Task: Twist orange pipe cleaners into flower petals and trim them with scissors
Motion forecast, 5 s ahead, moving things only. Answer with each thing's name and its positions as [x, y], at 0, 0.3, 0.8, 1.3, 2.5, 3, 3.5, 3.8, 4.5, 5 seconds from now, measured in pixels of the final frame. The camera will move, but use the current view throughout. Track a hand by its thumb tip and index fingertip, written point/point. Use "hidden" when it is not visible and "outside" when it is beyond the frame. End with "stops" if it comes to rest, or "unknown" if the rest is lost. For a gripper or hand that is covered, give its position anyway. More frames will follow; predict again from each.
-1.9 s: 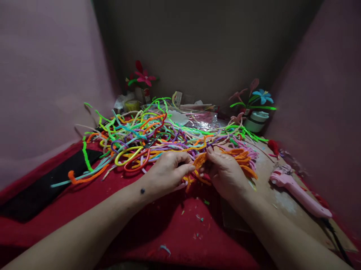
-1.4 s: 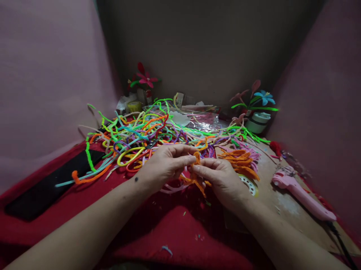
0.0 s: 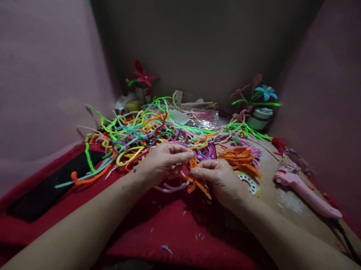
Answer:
orange pipe cleaner petal: [194, 168] [192, 170] [191, 173] [193, 171] [199, 161] [199, 165] [202, 159] [201, 161] stops
left hand: [194, 153]/[192, 158] [195, 157]/[189, 165] [195, 159]/[190, 162] [195, 159]/[192, 167] [199, 165]/[194, 166] [191, 174]/[191, 172] [196, 156]/[193, 160] [199, 165]/[194, 170] [197, 163]/[193, 165] [202, 165]/[198, 171]
right hand: [189, 171]/[199, 181] [188, 174]/[200, 183] [186, 176]/[197, 186] [188, 172]/[198, 183] [196, 162]/[201, 167] [193, 168]/[201, 175] [198, 159]/[206, 168] [199, 156]/[200, 163] [204, 155]/[205, 164] [204, 155]/[208, 161]

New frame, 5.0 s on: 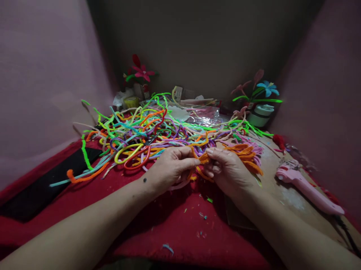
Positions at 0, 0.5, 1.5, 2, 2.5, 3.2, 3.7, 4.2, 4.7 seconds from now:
orange pipe cleaner petal: [202, 160] [203, 158] [202, 154] [202, 153] [201, 150] [203, 152] [205, 152] [207, 152] [210, 152]
left hand: [203, 162]/[200, 168] [200, 160]/[194, 167] [199, 158]/[194, 163] [200, 157]/[194, 164] [200, 156]/[197, 160] [203, 157]/[198, 163] [203, 161]/[202, 164] [203, 163]/[202, 171] [204, 167]/[204, 170]
right hand: [206, 151]/[210, 158] [204, 151]/[206, 158] [202, 152]/[203, 154] [202, 152]/[201, 156] [201, 155]/[200, 156] [201, 152]/[203, 160] [200, 153]/[203, 162] [200, 154]/[202, 161] [203, 151]/[210, 161]

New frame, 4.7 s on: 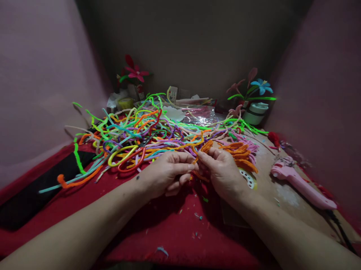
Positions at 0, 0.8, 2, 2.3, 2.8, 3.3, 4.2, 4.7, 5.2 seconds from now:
orange pipe cleaner petal: [204, 151] [207, 147] [196, 153] [204, 145] [203, 149] [201, 159] [201, 154] stops
left hand: [198, 168]/[198, 170] [192, 174]/[190, 179] [194, 139]/[191, 144] [199, 153]/[195, 152] [203, 157]/[199, 161] [197, 160]/[193, 167] [194, 162]/[196, 163] [196, 157]/[194, 161] [193, 164]/[190, 166]
right hand: [196, 151]/[204, 161] [199, 147]/[202, 153] [194, 157]/[199, 169] [201, 149]/[204, 157] [199, 153]/[199, 154] [199, 152]/[196, 161] [195, 156]/[200, 163] [199, 154]/[195, 157] [196, 155]/[203, 163]

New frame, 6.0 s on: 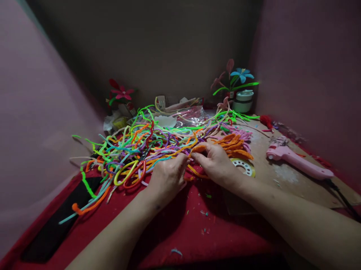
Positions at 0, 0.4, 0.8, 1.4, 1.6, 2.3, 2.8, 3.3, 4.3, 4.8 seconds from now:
orange pipe cleaner petal: [196, 153] [200, 149] [255, 109] [260, 117] [258, 118] [237, 130] [256, 122] [262, 119] [261, 120] [251, 122]
left hand: [188, 162]/[188, 167] [188, 154]/[187, 161] [225, 154]/[226, 156] [226, 152]/[223, 157] [225, 146]/[220, 150] [237, 138]/[228, 136] [219, 144]/[218, 148] [223, 153]/[224, 155] [220, 151]/[219, 152] [223, 151]/[221, 152]
right hand: [193, 154]/[189, 157] [192, 147]/[193, 152] [247, 109]/[249, 112] [257, 115]/[257, 116] [252, 116]/[252, 115] [231, 128]/[234, 128] [249, 115]/[252, 117] [256, 111]/[259, 114] [254, 112]/[257, 115] [243, 119]/[246, 122]

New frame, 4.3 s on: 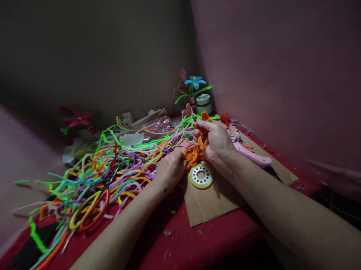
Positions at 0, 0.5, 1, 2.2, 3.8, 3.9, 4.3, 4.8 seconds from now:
orange pipe cleaner petal: [204, 127] [194, 132] [189, 142] [198, 130] [197, 126] [197, 126] [191, 131] [181, 152]
bunch of orange pipe cleaner petals: [192, 155] [191, 156] [186, 159] [192, 155] [195, 151] [195, 151] [174, 144] [171, 151]
left hand: [184, 161]/[185, 161] [186, 161]/[186, 162] [184, 164]/[188, 166] [184, 163]/[189, 168] [187, 162]/[188, 157] [187, 162]/[187, 158] [174, 156]/[176, 155] [168, 152]/[171, 154]
right hand: [197, 121]/[199, 124] [187, 130]/[189, 133] [186, 148]/[186, 151] [195, 133]/[192, 135] [193, 123]/[192, 130] [193, 123]/[192, 130] [187, 125]/[187, 133] [176, 142]/[177, 151]

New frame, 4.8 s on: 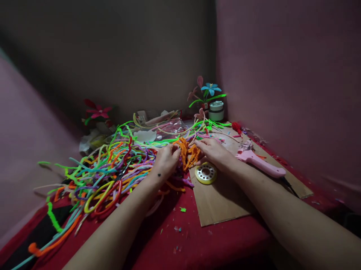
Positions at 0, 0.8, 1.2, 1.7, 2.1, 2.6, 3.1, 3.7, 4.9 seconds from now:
yellow tape roll with white core: [206, 173] [206, 173] [211, 176] [218, 178] [218, 178] [218, 178] [218, 178] [218, 178] hidden
tangled pile of multicolored pipe cleaners: [117, 164] [117, 164] [112, 167] [111, 167] [111, 167] [111, 167] [105, 168] [111, 158] [108, 158]
left hand: [182, 151]/[184, 154] [163, 186]/[167, 171] [156, 177]/[161, 161] [151, 182]/[158, 172] [152, 173]/[156, 174] [144, 171]/[149, 165] [139, 171]/[145, 162] [131, 147]/[132, 144] [134, 151]/[134, 141]
right hand: [192, 143]/[191, 151] [195, 158]/[196, 162] [206, 178]/[205, 171] [184, 162]/[177, 149] [181, 158]/[179, 156] [169, 170]/[167, 170] [164, 181]/[159, 181] [166, 182]/[160, 184] [153, 159]/[154, 160]

